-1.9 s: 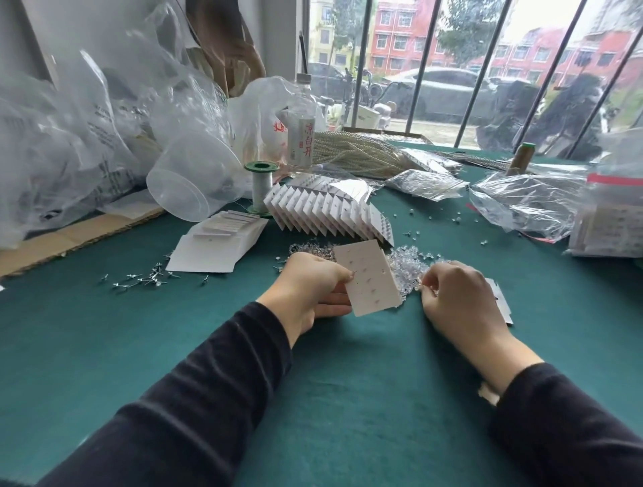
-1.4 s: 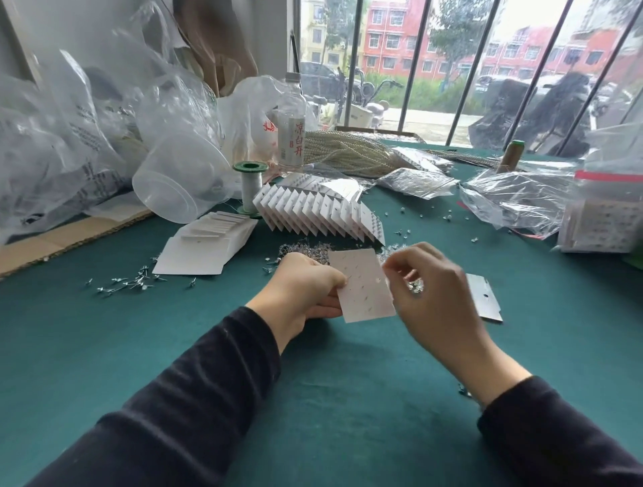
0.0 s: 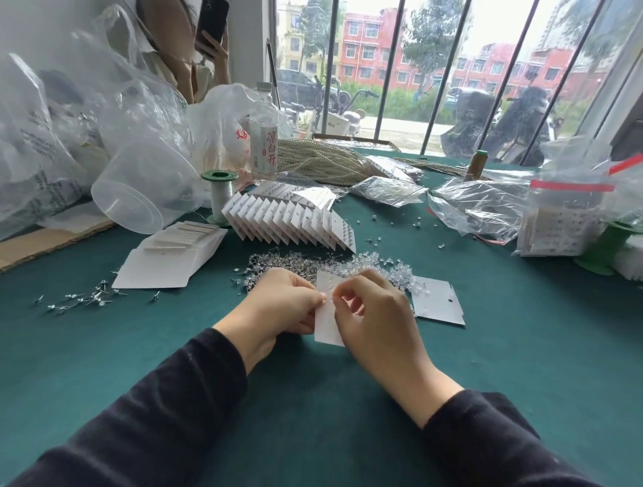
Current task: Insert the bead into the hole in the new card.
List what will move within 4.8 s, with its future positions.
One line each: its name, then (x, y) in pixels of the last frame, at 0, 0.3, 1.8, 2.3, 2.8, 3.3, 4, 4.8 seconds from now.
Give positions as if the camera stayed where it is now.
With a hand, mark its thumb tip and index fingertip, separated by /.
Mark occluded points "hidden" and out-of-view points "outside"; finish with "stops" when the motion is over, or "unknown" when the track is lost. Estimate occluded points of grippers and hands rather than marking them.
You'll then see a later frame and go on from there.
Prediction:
white earring display card: (334, 309) (333, 312) (369, 295) (363, 304) (365, 296) (312, 270) (338, 287) (343, 292)
left hand: (325, 296)/(332, 305) (326, 298)/(332, 307) (346, 270)/(349, 267) (360, 285)/(363, 283) (362, 267)/(361, 293) (304, 276)/(306, 285) (324, 292)/(331, 296) (336, 288)/(341, 308)
right hand: (334, 296)/(333, 298) (333, 296)/(333, 300) (369, 281)/(346, 263) (354, 288)/(333, 274) (355, 275)/(355, 280) (392, 275)/(383, 269) (390, 282)/(382, 282) (346, 287)/(342, 289)

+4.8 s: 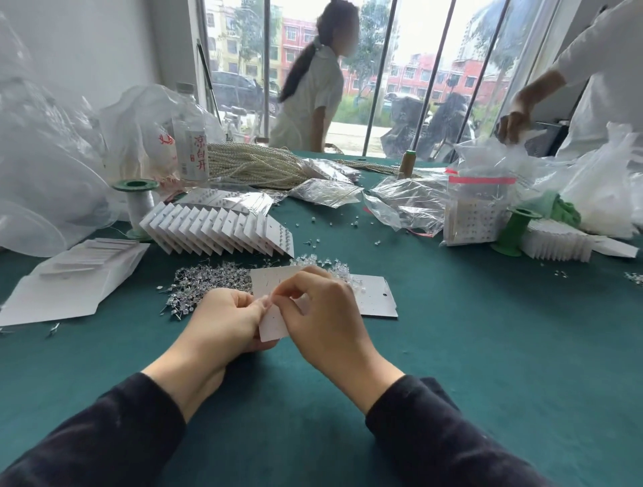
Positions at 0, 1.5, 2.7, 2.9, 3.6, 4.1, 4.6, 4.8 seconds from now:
white earring display card: (277, 299) (270, 306) (314, 276) (310, 280) (299, 284) (291, 297) (287, 299) (280, 288)
left hand: (270, 295)/(275, 316) (266, 296)/(267, 320) (192, 295)/(190, 297) (202, 298)/(199, 300) (257, 267)/(263, 265) (291, 267)/(290, 267) (295, 274)/(298, 274) (330, 306)/(305, 269)
right hand: (278, 294)/(274, 296) (269, 304)/(273, 310) (316, 271)/(300, 259) (315, 274)/(295, 261) (306, 273)/(277, 265) (281, 287)/(252, 272) (274, 290)/(252, 279) (273, 287)/(266, 277)

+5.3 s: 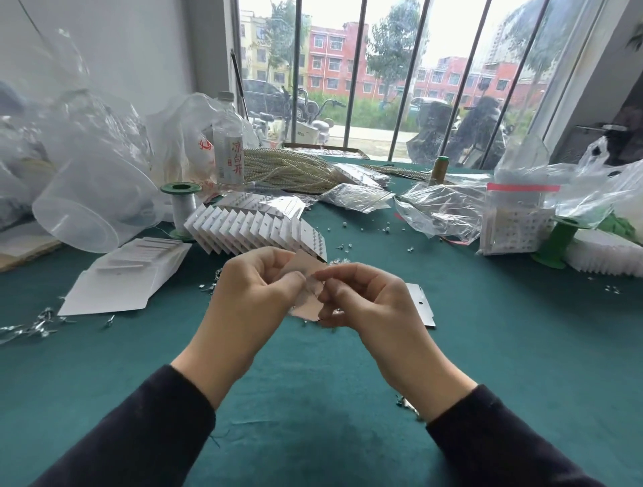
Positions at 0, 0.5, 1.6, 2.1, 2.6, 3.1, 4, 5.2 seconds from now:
white earring display card: (307, 285) (299, 286) (298, 317) (299, 322) (301, 326) (300, 324) (363, 294) (353, 306)
left hand: (304, 273)/(314, 265) (278, 273)/(282, 267) (304, 304)/(307, 308) (306, 310)/(309, 311) (308, 311)/(312, 312) (302, 309)/(307, 308) (235, 312)/(223, 301) (219, 284)/(230, 289)
right hand: (327, 282)/(312, 279) (345, 311)/(335, 313) (316, 295)/(314, 301) (315, 303)/(322, 310) (313, 308)/(320, 315) (311, 307)/(316, 311) (361, 272)/(356, 274) (347, 300)/(327, 284)

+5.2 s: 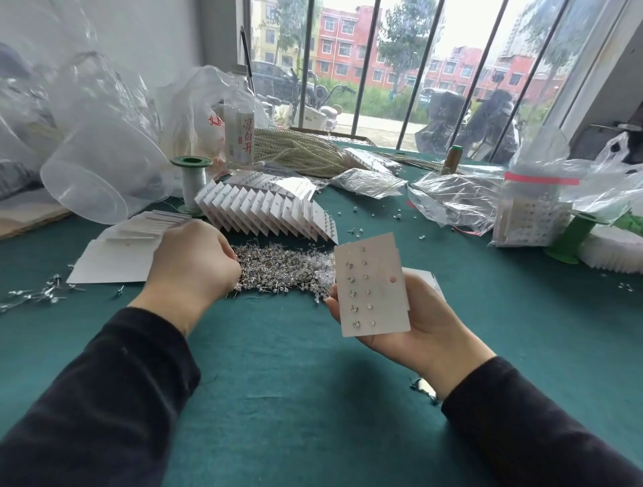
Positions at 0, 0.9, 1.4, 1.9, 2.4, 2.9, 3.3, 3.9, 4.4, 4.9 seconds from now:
white earring display card: (372, 286) (376, 283) (365, 292) (362, 295) (360, 296) (358, 295) (357, 297) (349, 295) (321, 307) (319, 283)
left hand: (231, 260)/(242, 265) (243, 272)/(245, 273) (331, 266)/(329, 265) (332, 257)/(330, 263) (332, 257)/(329, 260) (332, 260)/(332, 261) (333, 262)/(330, 265) (334, 253)/(327, 269) (315, 284)/(322, 299) (281, 278)/(288, 285)
right hand: (367, 280)/(345, 263) (369, 276)/(349, 262) (354, 280)/(332, 269) (345, 279)/(329, 269) (346, 281)/(328, 268) (345, 281)/(321, 268) (345, 281)/(322, 266) (331, 278)/(319, 268) (324, 282)/(312, 277) (376, 283)/(373, 286)

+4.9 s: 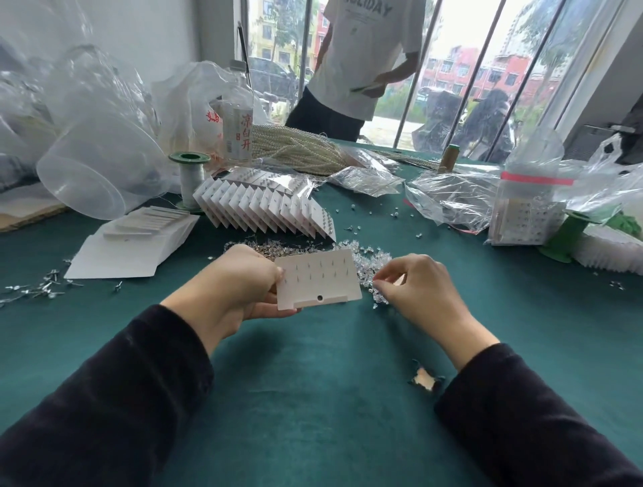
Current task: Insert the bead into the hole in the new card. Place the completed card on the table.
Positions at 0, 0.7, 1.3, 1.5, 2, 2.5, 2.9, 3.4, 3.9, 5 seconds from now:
white earring display card: (318, 279) (337, 287) (331, 305) (329, 309) (326, 309) (324, 309) (328, 310) (325, 306) (327, 258) (328, 200)
left hand: (280, 274)/(287, 281) (296, 284)/(304, 288) (315, 288)/(325, 293) (316, 289)/(324, 295) (315, 296)/(325, 300) (312, 301)/(318, 302) (313, 302)/(321, 303) (312, 298)/(318, 302) (295, 270)/(307, 270) (320, 210)/(314, 204)
right hand: (374, 280)/(371, 283) (389, 249)/(384, 252) (321, 280)/(318, 283) (322, 281)/(322, 285) (322, 283)/(327, 289) (320, 291)/(322, 295) (325, 289)/(321, 293) (320, 289)/(313, 293) (359, 254)/(358, 230) (387, 261)/(383, 263)

